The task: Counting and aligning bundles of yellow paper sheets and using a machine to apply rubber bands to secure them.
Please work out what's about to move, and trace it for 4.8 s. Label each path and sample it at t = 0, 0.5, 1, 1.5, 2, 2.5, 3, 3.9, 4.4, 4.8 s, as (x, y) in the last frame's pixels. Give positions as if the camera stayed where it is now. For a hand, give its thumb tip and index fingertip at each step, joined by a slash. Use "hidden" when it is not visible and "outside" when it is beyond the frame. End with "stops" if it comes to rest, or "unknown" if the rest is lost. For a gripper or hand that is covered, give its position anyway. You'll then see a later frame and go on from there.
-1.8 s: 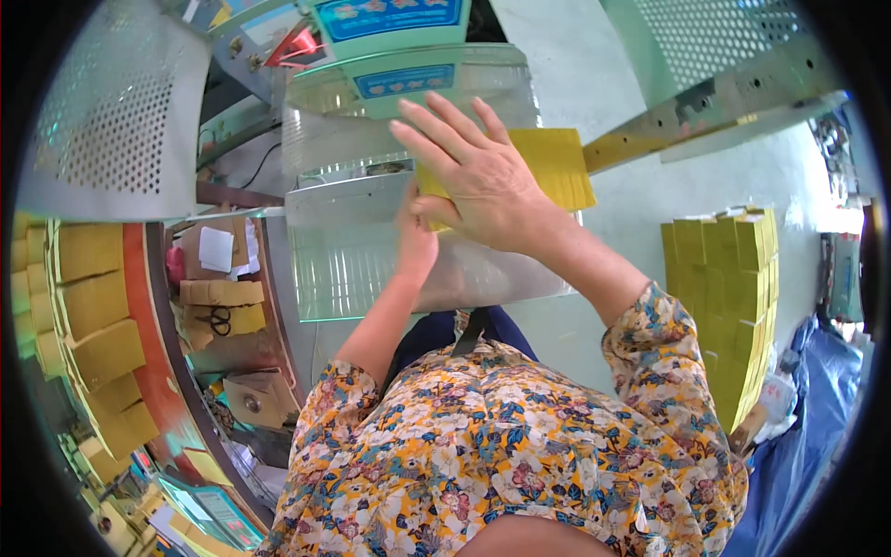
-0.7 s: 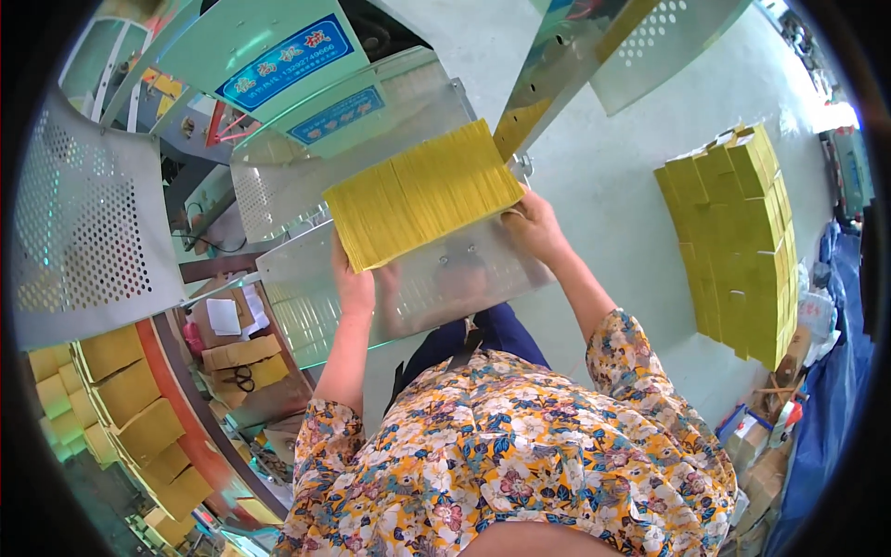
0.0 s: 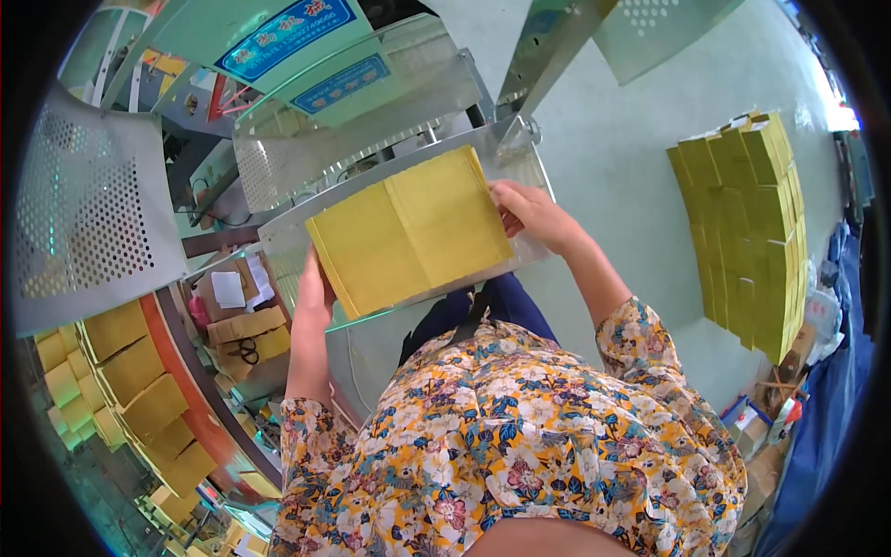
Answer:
bundle of yellow paper sheets: (409, 231) (408, 235) (411, 233) (398, 150) (394, 147) (402, 146) (410, 136) (403, 229) (414, 234) (415, 235)
left hand: (315, 242)/(341, 240) (315, 252)/(339, 246) (329, 256)/(354, 234) (327, 161)/(343, 145) (329, 168)/(333, 149) (342, 167)/(344, 152) (357, 152)/(361, 138) (352, 253)/(358, 242) (324, 270)/(330, 262) (330, 260)/(341, 256)
right hand: (495, 191)/(484, 200) (486, 197)/(474, 179) (496, 195)/(480, 183) (475, 108)/(458, 108) (474, 111)/(458, 99) (481, 114)/(466, 111) (481, 111)/(464, 112) (485, 204)/(470, 191) (505, 174)/(493, 177) (492, 183)/(483, 187)

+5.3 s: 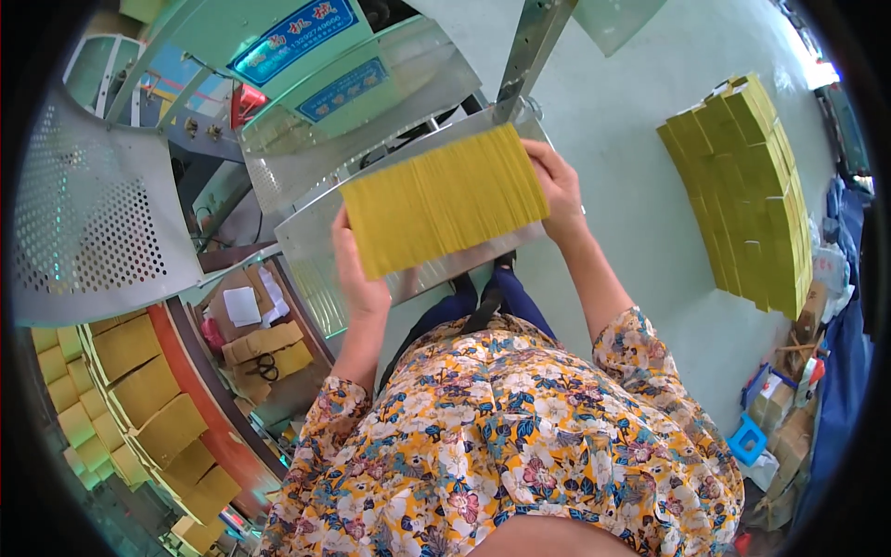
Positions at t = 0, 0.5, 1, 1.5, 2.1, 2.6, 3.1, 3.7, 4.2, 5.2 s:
bundle of yellow paper sheets: (444, 201) (443, 196) (433, 215) (615, 238) (740, 236) (774, 142) (765, 102) (761, 99) (760, 100) (774, 92)
left hand: (338, 235)/(350, 205) (380, 190)/(359, 160) (377, 236)/(372, 219) (575, 236)/(566, 213) (741, 197)/(720, 190) (770, 110)/(755, 109) (757, 76)/(742, 77) (757, 76)/(741, 77) (757, 76)/(741, 79) (747, 70)/(739, 79)
right hand: (524, 159)/(510, 150) (511, 159)/(504, 112) (520, 171)/(507, 158) (666, 248)/(650, 234) (744, 258)/(726, 257) (783, 175)/(769, 171) (779, 132)/(769, 129) (777, 127)/(767, 127) (773, 129)/(763, 128) (787, 140)/(779, 137)

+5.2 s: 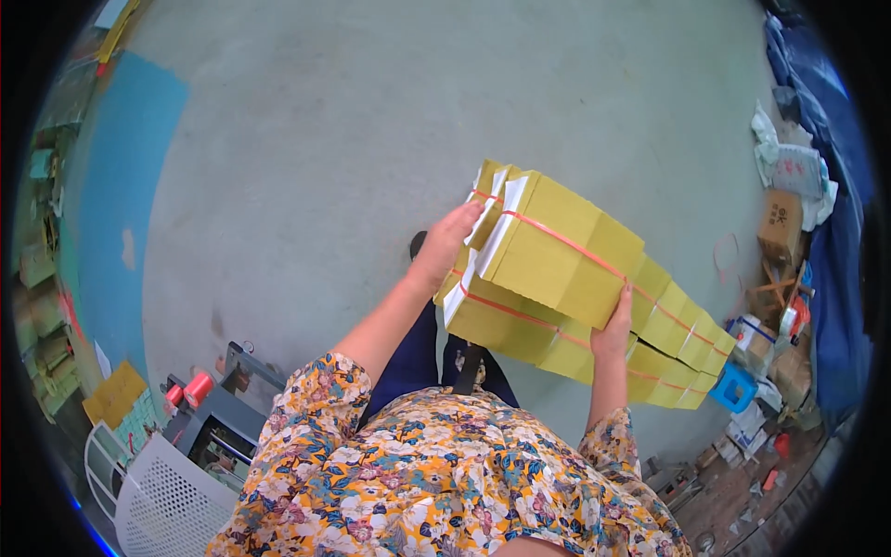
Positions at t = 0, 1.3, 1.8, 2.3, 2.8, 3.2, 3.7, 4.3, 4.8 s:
left hand: (469, 207)/(475, 203) (503, 173)/(505, 175) (515, 176)/(512, 179) (457, 246)/(436, 223) (403, 426)/(393, 410) (391, 505)/(385, 495) (390, 532)/(392, 523) outside outside
right hand: (627, 288)/(613, 270) (589, 279)/(599, 262) (590, 275)/(601, 259) (608, 291)/(606, 271) (470, 408)/(465, 401) (403, 483)/(409, 478) (365, 518)/(369, 513) (353, 543)/(357, 539) outside

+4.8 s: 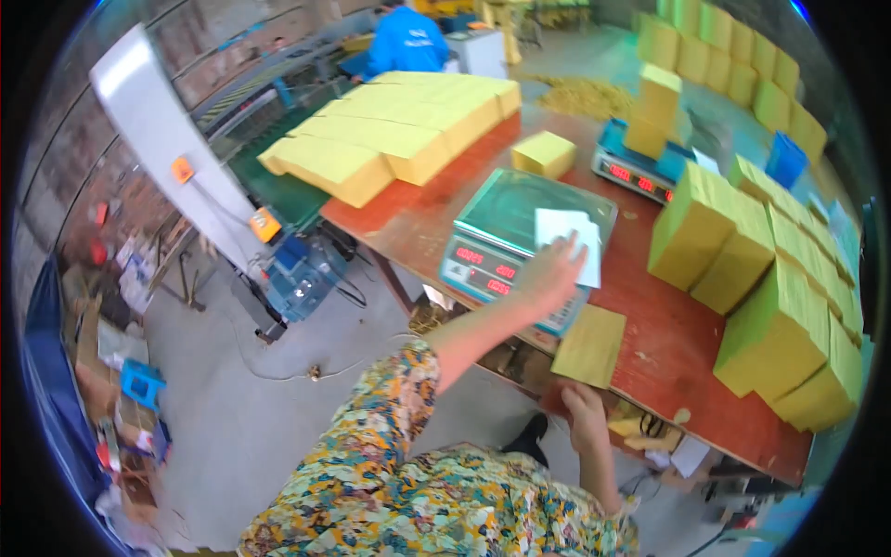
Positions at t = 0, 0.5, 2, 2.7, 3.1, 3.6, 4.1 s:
white paper sheet: (568, 240) (577, 226) (567, 217) stops
left hand: (572, 285)/(582, 249) (545, 258)/(546, 254) (558, 229)/(559, 222) (562, 228)/(558, 232) stops
right hand: (566, 390)/(554, 385) (608, 277)/(594, 273) (574, 251)/(574, 238) (574, 253)/(573, 237) (576, 253)/(573, 239) (578, 240)/(579, 229) (569, 235)/(573, 240)

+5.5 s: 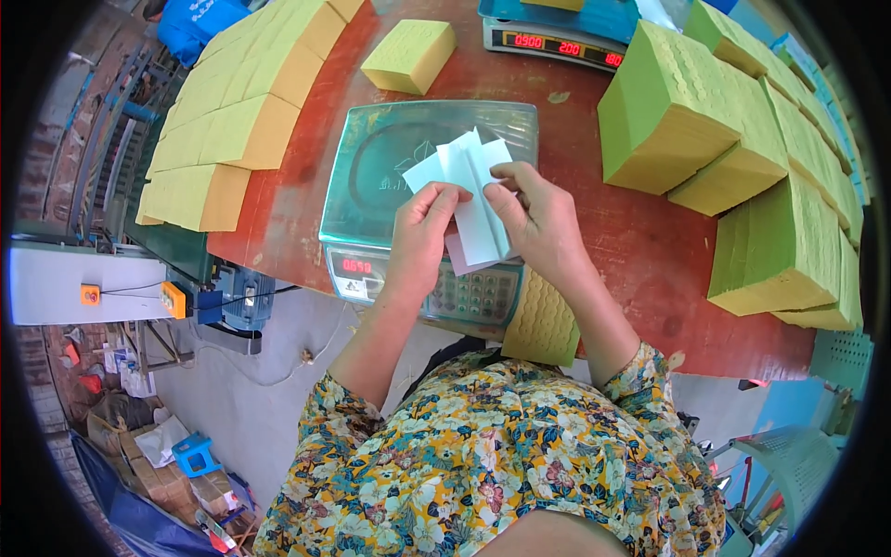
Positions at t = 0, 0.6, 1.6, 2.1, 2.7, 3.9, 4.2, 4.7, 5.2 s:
stack of yellow paper sheets: (771, 246) (771, 246) (771, 246) (771, 246) (771, 246) (759, 250) (743, 311) (738, 327) (724, 332)
white paper sheet: (468, 199) (432, 203) (825, 205) (777, 198) (783, 198) (782, 210) (767, 312) (766, 325) (749, 330)
white paper sheet: (491, 188) (477, 188) (622, 318) (612, 341) (611, 347) (720, 301) (671, 382) (661, 384) (652, 374)
left hand: (458, 197)/(467, 201) (421, 206)/(426, 194) (815, 172)/(813, 153) (773, 172)/(772, 160) (780, 170)/(781, 164) (792, 203)/(791, 189) (775, 302)/(785, 291) (796, 308)/(806, 295) (784, 328)/(787, 307)
right hand: (488, 192)/(500, 175) (493, 191)/(507, 191) (643, 327)/(645, 323) (634, 334)/(632, 330) (631, 339)/(628, 334) (734, 318)/(737, 309) (679, 381)/(683, 372) (665, 383)/(669, 370) (655, 382)/(659, 366)

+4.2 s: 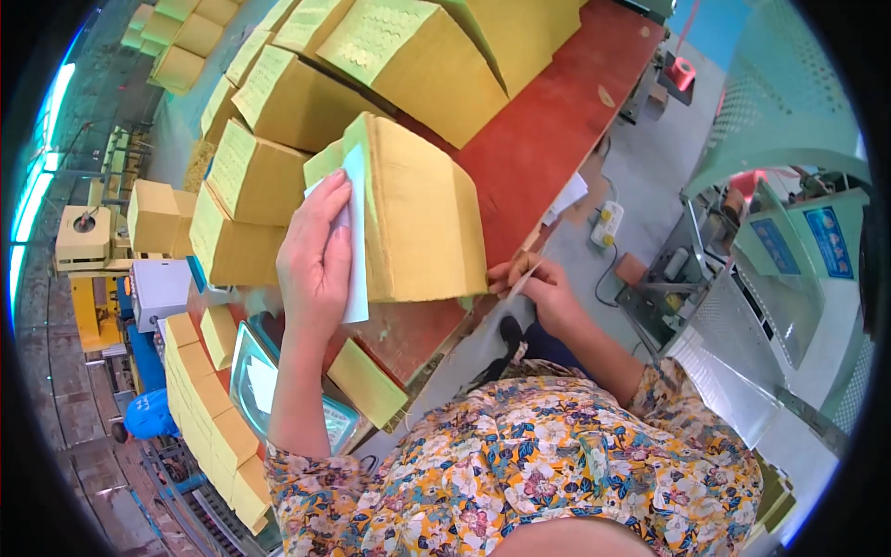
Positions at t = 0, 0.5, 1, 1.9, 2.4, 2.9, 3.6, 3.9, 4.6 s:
stack of yellow paper sheets: (411, 216) (430, 224) (439, 240) (438, 265) (441, 264) (444, 267) (420, 267) (543, 317) (706, 372)
white paper sheet: (352, 237) (368, 241) (383, 256) (371, 288) (373, 263) (380, 287) (311, 237) (388, 306) (619, 352)
white paper sheet: (510, 297) (518, 299) (502, 303) (512, 323) (515, 325) (513, 334) (534, 311) (641, 387) (750, 430)
left hand: (338, 226)/(346, 188) (349, 187)/(356, 142) (388, 197)/(393, 160) (353, 354)/(372, 307) (358, 324)/(389, 281) (371, 344)/(393, 293) (322, 244)/(331, 213) (453, 311)/(440, 267) (646, 346)/(651, 326)
right hand: (518, 283)/(506, 277) (518, 295)/(508, 283) (512, 305)/(502, 290) (514, 322)/(505, 311) (513, 324)/(506, 316) (514, 323)/(509, 318) (523, 310)/(514, 295) (646, 361)/(641, 364) (753, 419)/(749, 422)

